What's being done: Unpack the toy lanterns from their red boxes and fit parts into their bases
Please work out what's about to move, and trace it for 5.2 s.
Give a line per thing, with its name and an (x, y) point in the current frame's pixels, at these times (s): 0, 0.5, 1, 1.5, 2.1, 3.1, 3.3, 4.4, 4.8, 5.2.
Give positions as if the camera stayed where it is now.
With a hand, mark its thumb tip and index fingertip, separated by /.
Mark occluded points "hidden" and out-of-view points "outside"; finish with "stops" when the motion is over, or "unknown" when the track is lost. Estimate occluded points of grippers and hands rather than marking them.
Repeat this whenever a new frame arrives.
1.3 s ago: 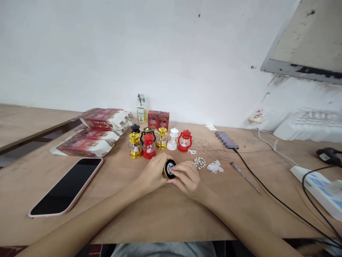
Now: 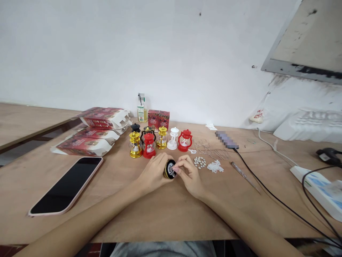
black and gold toy lantern: (168, 168) (161, 161) (156, 158) (159, 163) (165, 165) (165, 141) stops
red lantern box: (164, 119) (164, 119) (164, 119) (164, 119) (164, 119) (164, 119) (166, 123) (183, 158) (177, 161) (177, 158)
left hand: (173, 172)/(173, 165) (165, 166)/(167, 158) (165, 160)/(170, 160) (165, 163)/(168, 159) (176, 171)/(169, 161) (182, 147)/(186, 147) (177, 116)/(182, 113) (161, 150)/(179, 149) (161, 167)/(182, 156) (169, 167)/(175, 152)
right hand: (176, 167)/(174, 169) (183, 158)/(184, 160) (175, 172)/(174, 174) (169, 176)/(171, 166) (185, 159)/(188, 152) (180, 163)/(182, 169) (178, 166)/(182, 173) (181, 170)/(204, 144) (182, 167)/(184, 151) (191, 163)/(189, 149)

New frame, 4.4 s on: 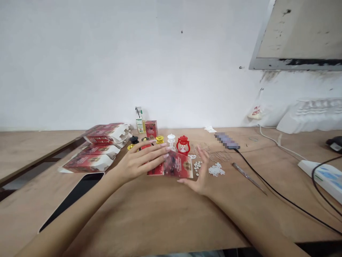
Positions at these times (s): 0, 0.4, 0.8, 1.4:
red lantern box: (179, 165) (174, 168) (173, 165) (173, 162)
left hand: (155, 159)/(170, 157) (157, 176)/(175, 163) (165, 176)/(170, 160) (158, 175)/(157, 157)
right hand: (178, 177)/(197, 149) (181, 174)/(180, 157) (189, 168)/(184, 155) (187, 168)/(180, 159)

